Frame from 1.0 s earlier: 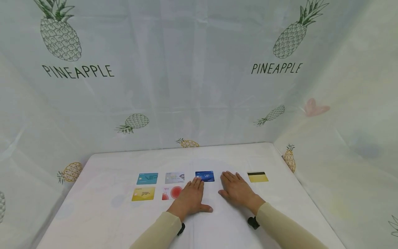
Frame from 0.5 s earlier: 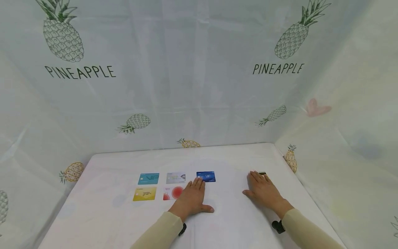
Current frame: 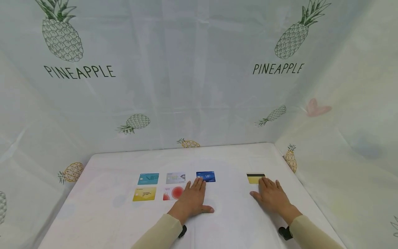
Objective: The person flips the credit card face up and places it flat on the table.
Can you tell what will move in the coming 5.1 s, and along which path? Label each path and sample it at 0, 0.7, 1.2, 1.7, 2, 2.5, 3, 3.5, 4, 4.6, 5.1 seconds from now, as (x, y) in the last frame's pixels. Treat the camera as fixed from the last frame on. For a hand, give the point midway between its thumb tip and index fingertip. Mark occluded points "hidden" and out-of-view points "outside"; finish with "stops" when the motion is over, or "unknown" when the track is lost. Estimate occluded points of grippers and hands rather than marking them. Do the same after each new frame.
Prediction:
gold credit card: (256, 178) (230, 193) (210, 196) (204, 199) (205, 200) (205, 200) (204, 200) (204, 199) stops
left hand: (211, 199) (214, 208) (212, 217) (205, 220) (203, 207) (202, 204) (202, 204) (203, 201) (207, 199) (206, 200) (204, 199)
right hand: (258, 188) (234, 204) (213, 211) (213, 201) (211, 201) (210, 201) (210, 201) (210, 200) (207, 199) (210, 199) (210, 198)

